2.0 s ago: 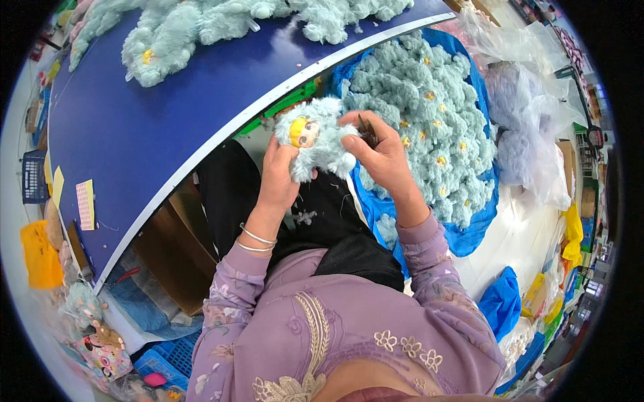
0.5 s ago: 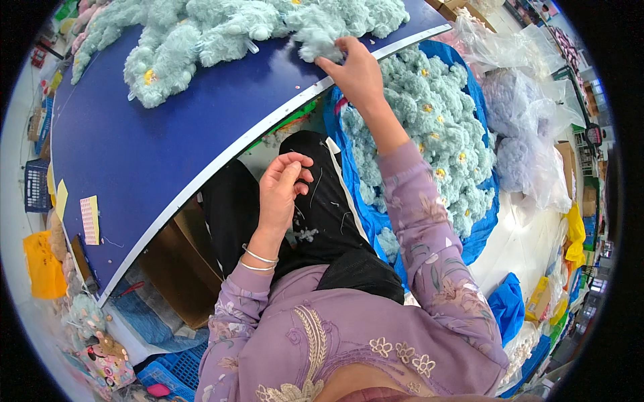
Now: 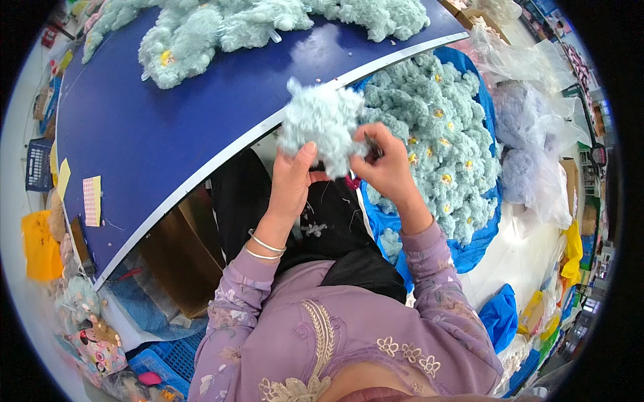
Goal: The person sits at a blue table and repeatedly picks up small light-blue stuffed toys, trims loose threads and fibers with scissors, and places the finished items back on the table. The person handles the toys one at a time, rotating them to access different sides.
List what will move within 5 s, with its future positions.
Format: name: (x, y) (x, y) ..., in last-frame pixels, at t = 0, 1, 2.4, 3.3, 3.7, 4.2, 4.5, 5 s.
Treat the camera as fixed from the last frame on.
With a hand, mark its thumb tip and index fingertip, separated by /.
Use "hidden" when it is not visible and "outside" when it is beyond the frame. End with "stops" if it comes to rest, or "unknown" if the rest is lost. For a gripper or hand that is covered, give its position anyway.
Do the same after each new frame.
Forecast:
small dark thread scissors with red ribbon: (371, 150) hidden (385, 135) (381, 147) (441, 73) (425, 46) (422, 36) (409, 134)
light-blue plush doll: (322, 124) (340, 160) (321, 132) (323, 135) hidden hidden hidden hidden
light-blue plush doll: (397, 17) (397, 17) (397, 17) (397, 17) (397, 17) (397, 17) (401, 18) (358, 154)
left hand: (313, 144)/(313, 127) (335, 158)/(327, 136) (328, 156)/(325, 136) (345, 175)/(339, 195) (332, 170)/(325, 188) (333, 168)/(329, 183) (337, 168)/(333, 182) (334, 147)/(325, 134)
right hand: (352, 157)/(358, 139) (353, 196)/(345, 182) (373, 142)/(357, 133) (366, 144)/(361, 148) (420, 62)/(425, 62) (410, 46)/(422, 45) (407, 34)/(420, 35) (386, 143)/(385, 130)

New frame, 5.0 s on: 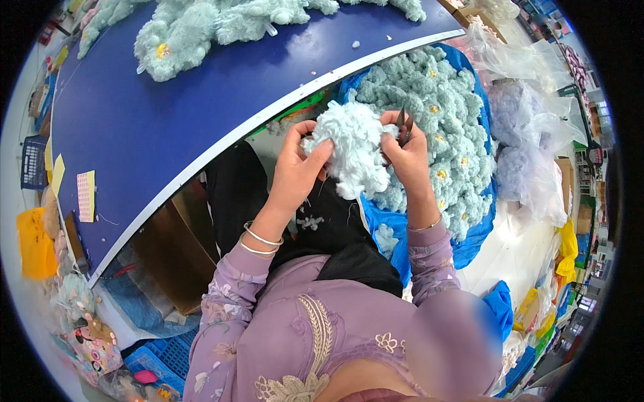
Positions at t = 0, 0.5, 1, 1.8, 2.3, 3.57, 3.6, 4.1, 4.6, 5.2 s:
small dark thread scissors with red ribbon: (404, 128) (375, 122) (409, 69) (440, 16) (444, 57) (389, 142) (392, 143) (412, 133) (397, 11) (406, 39)
light-blue plush doll: (352, 146) (344, 152) (331, 147) hidden hidden hidden hidden hidden hidden hidden
light-blue plush doll: hidden hidden hidden outside (423, 35) (324, 150) (324, 150) (348, 134) hidden hidden
light-blue plush doll: hidden hidden hidden outside outside outside outside outside outside (358, 36)
left hand: (328, 141)/(320, 127) (318, 148)/(317, 135) (315, 153)/(322, 157) (310, 149)/(320, 148) (320, 147)/(328, 146) (304, 137)/(304, 119) (304, 138)/(304, 119) (297, 132)/(305, 119) (289, 137)/(301, 133) (292, 140)/(301, 133)
right hand: (381, 136)/(380, 124) (356, 133)/(364, 131) (364, 123)/(359, 127) (417, 10)/(428, 9) (428, 52)/(424, 56) (379, 141)/(374, 142) (376, 140)/(371, 140) (384, 136)/(382, 129) (381, 8)/(384, 6) (387, 42)/(387, 41)

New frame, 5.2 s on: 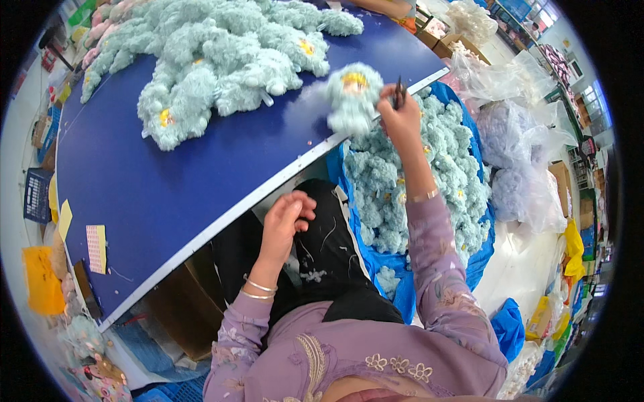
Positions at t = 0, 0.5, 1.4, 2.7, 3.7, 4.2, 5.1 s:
small dark thread scissors with red ribbon: (399, 95) (388, 192) (367, 189) (360, 217) (466, 194) (386, 210) (377, 203)
light-blue plush doll: (353, 97) (330, 201) (325, 206) (329, 214) (438, 173) hidden hidden
light-blue plush doll: (240, 92) (240, 92) (240, 92) (240, 92) (240, 92) (234, 99) (323, 211)
left hand: (296, 203)/(304, 196) (297, 195)/(305, 191) (314, 211)/(319, 208) (326, 228)/(329, 215) (267, 166)/(258, 139) (243, 114)/(228, 89) (301, 195)/(321, 194)
right hand: (381, 101)/(381, 99) (360, 200)/(359, 186) (355, 190)/(347, 189) (341, 229)/(340, 214) (446, 185)/(454, 171) (367, 212)/(363, 207) (356, 205)/(342, 205)

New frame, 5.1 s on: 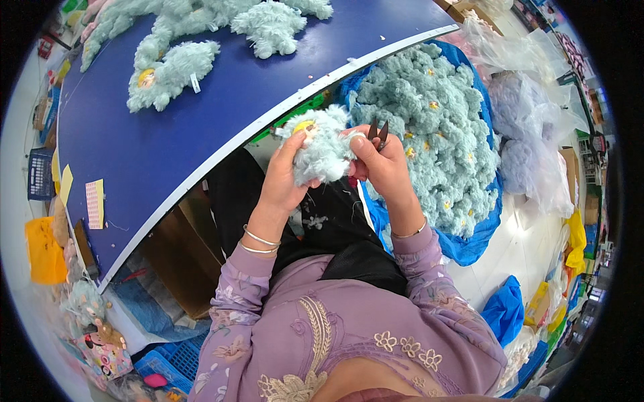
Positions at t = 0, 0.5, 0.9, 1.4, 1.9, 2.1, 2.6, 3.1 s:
small dark thread scissors with red ribbon: (377, 137) (448, 135) (439, 134) (378, 145) (349, 155) (342, 167) (370, 139) (480, 129)
light-blue plush doll: (320, 145) (391, 120) hidden hidden hidden hidden hidden hidden
light-blue plush doll: (152, 87) (152, 87) (154, 82) (197, 113) (232, 125) (272, 135) (321, 164) (429, 119)
light-blue plush doll: (189, 61) (189, 61) (189, 61) (234, 67) stops
left hand: (297, 130)/(319, 130) (231, 88)/(230, 78) (166, 97)/(148, 80) (199, 151)/(180, 140) (235, 123)/(207, 97) (276, 129)/(245, 104) (311, 135)/(310, 132) (256, 87)/(237, 67)
right hand: (354, 138)/(340, 139) (424, 133)/(421, 126) (418, 129)/(415, 117) (356, 148)/(351, 143) (332, 160)/(325, 155) (310, 180)/(315, 146) (347, 143)/(337, 147) (465, 118)/(461, 111)

